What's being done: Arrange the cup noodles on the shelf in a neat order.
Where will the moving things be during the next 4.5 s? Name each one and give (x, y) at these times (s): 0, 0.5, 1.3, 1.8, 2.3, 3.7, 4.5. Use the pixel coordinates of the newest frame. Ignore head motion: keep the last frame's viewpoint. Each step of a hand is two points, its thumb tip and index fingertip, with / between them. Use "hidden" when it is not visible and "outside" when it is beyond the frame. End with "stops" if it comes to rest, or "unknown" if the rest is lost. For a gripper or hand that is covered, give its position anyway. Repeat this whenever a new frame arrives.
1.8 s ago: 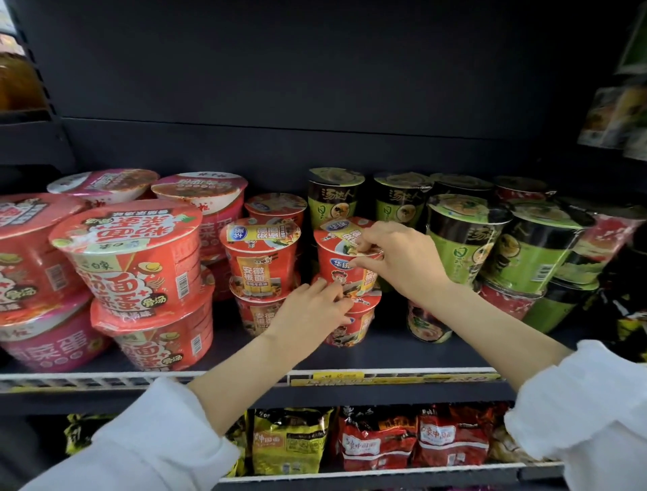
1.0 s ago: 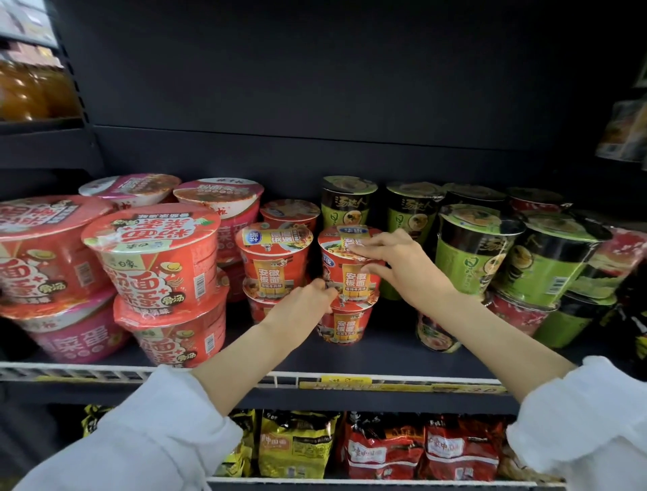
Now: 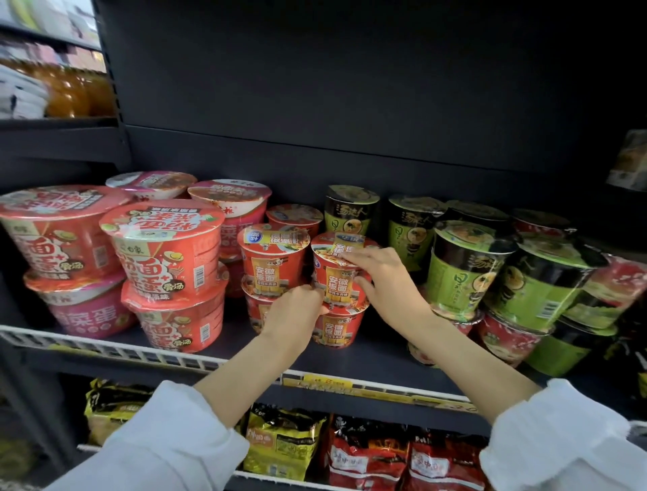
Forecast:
green and black noodle cup: (413, 229) (413, 229) (415, 221) (407, 221) (404, 223) (408, 226) (425, 210)
green and black noodle cup: (387, 296) (387, 296) (389, 282) (385, 283) (385, 283) (387, 283) (390, 285)
left hand: (329, 301)/(318, 292) (361, 271)/(360, 266) (394, 211)/(419, 193) (395, 203)/(414, 197) (396, 206)/(410, 198) (389, 202)/(409, 199) (405, 220)/(425, 199)
right hand: (357, 274)/(343, 245) (407, 310)/(409, 274) (394, 255)/(386, 259) (395, 266)/(389, 262) (403, 265)/(393, 252) (407, 284)/(395, 269) (420, 291)/(408, 283)

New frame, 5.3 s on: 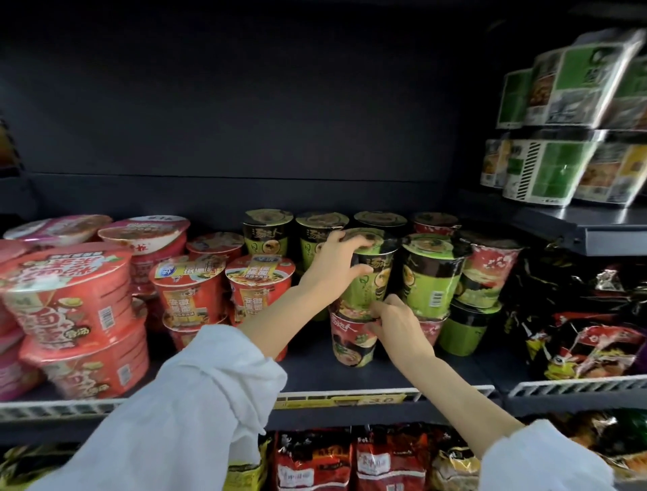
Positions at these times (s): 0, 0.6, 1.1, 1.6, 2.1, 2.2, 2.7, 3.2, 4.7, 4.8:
green and black noodle cup: (364, 273) (323, 273) (323, 270) stops
pink noodle cup: (354, 339) (320, 336) (320, 333) (315, 324) stops
green and black noodle cup: (381, 223) (381, 223) (381, 223) (381, 223) (378, 243) (379, 242) (375, 239) (375, 239) (389, 237) (391, 236)
left hand: (371, 265)/(372, 240) (315, 267)/(319, 248) (329, 262)/(314, 247) (341, 277)/(346, 258) (366, 302)/(374, 276) (364, 295)/(368, 272) (371, 279)/(367, 280) (364, 275)/(361, 276) (360, 274)/(360, 276) (358, 276)/(361, 279)
right hand: (369, 321)/(372, 313) (324, 324)/(348, 310) (321, 318)/(344, 308) (381, 306)/(375, 289) (402, 212)/(391, 213) (400, 213)/(392, 214) (382, 228)/(387, 229) (375, 236)/(376, 219) (380, 231)/(367, 222) (387, 232)/(374, 221)

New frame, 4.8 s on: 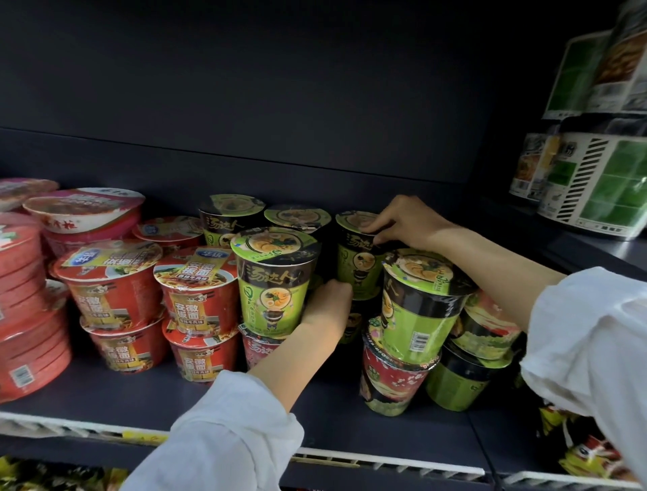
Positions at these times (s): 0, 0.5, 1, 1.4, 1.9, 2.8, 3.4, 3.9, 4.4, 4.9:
green and black noodle cup: (360, 253) (361, 253) (368, 225) stops
green and black noodle cup: (354, 322) (357, 324) (352, 309) (352, 309) hidden hidden hidden hidden hidden hidden
green and black noodle cup: (419, 307) (419, 307) (417, 312) (400, 304) (377, 298) (361, 295) (360, 293) (363, 288) stops
pink noodle cup: (393, 380) (393, 380) (392, 382) (378, 373) (359, 377) (349, 379) (348, 385) (364, 361) stops
pink noodle cup: (443, 240) (443, 240) (443, 240) (443, 240) (443, 240) (443, 240) (443, 240) (443, 240) (434, 256) (429, 252)
pink noodle cup: hidden hidden hidden hidden (426, 342) (426, 342) (426, 342) (426, 342) (424, 309) (430, 298)
left hand: (332, 291)/(338, 294) (335, 292)/(336, 286) (356, 337)/(379, 321) (354, 352)/(358, 321) (336, 340)/(359, 324) (345, 342)/(343, 322) (351, 342)/(340, 321) (386, 342)/(385, 313) (414, 321)/(405, 289) (411, 290)/(403, 282)
right hand: (373, 241)/(360, 225) (364, 239)/(357, 226) (385, 269)/(410, 273) (393, 280)/(384, 264) (377, 286)/(364, 252) (372, 286)/(358, 266) (341, 310)/(386, 252) (411, 294)/(419, 229) (443, 255)/(436, 239) (453, 235)/(441, 227)

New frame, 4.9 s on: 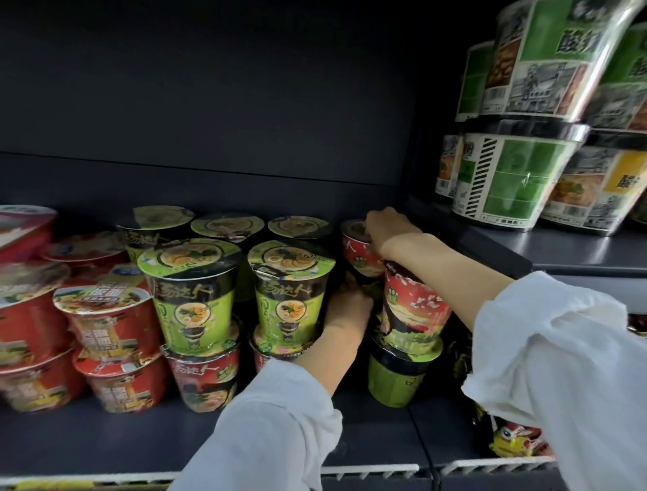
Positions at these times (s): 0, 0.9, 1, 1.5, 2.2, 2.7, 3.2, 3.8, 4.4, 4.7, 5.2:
pink noodle cup: (363, 253) (364, 263) (364, 266) (363, 260) (361, 267) (363, 267) (360, 267) (362, 264) (363, 263) (364, 267) (362, 261)
pink noodle cup: (368, 299) (357, 317) (357, 316) (362, 321) (359, 319) (356, 318) (357, 316) (358, 328) stops
left hand: (349, 292)/(344, 285) (352, 329)/(356, 315) (355, 334)/(359, 310) (357, 298)/(359, 298) (346, 321)/(349, 312) (338, 342)/(343, 307) (355, 319)/(358, 306) (354, 298)/(347, 301) (358, 321)/(361, 318) (358, 304)/(351, 292) (345, 297)/(349, 298)

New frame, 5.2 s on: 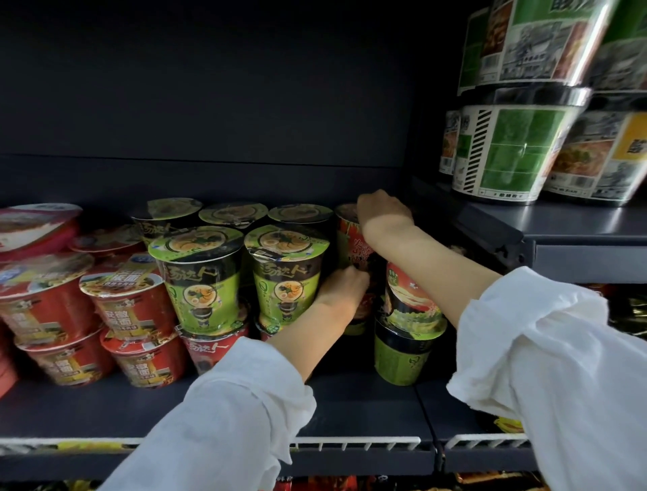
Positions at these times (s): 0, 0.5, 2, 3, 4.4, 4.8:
pink noodle cup: (354, 240) (355, 243) (357, 245) (361, 249) (374, 225) (374, 225)
pink noodle cup: (412, 302) (412, 302) (412, 302) (412, 302) (420, 283) (399, 281)
green and black noodle cup: (402, 354) (402, 354) (402, 354) (402, 354) (401, 355) (384, 353)
left hand: (348, 279)/(353, 281) (352, 278)/(354, 282) (347, 284)/(346, 287) (345, 296)/(342, 293) (387, 341)/(381, 293) (370, 342)/(364, 304)
right hand: (380, 221)/(369, 213) (381, 220)/(367, 209) (381, 217)/(365, 213) (369, 224)/(359, 216) (406, 345)/(441, 316) (388, 337)/(416, 310)

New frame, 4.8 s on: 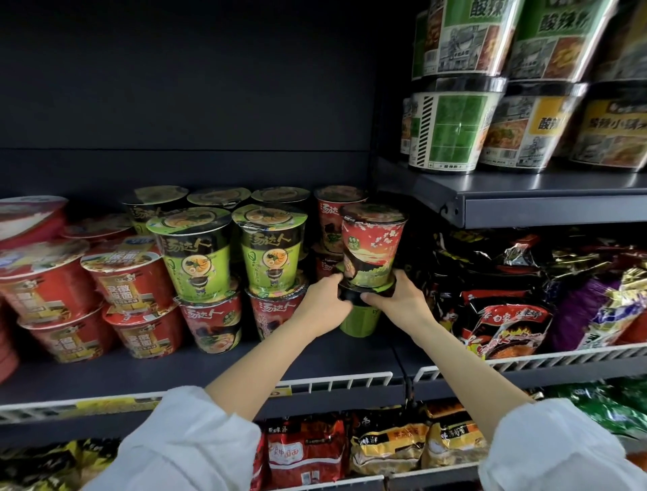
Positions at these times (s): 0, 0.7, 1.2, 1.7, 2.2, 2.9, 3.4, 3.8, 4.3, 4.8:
pink noodle cup: (370, 245) (348, 246) (353, 250) (355, 251) (352, 253) (348, 250) (351, 250) (346, 253) (353, 252) (355, 248)
green and black noodle cup: (361, 311) (344, 316) (343, 315) (350, 320) (342, 321) stops
left hand: (347, 298)/(342, 269) (333, 306)/(333, 274) (340, 227)/(348, 196) (353, 228)/(352, 216) (355, 230)/(354, 213) (337, 220)/(355, 210) (351, 233)/(352, 220) (346, 237)/(354, 214) (358, 233)/(360, 208) (358, 240)/(357, 207)
right hand: (362, 293)/(386, 271) (346, 296)/(363, 269) (364, 307)/(366, 275) (373, 302)/(367, 288) (357, 301)/(354, 288) (367, 299)/(365, 292) (355, 293)/(366, 289) (356, 295)/(368, 295) (358, 295)/(371, 294) (358, 292)/(359, 289)

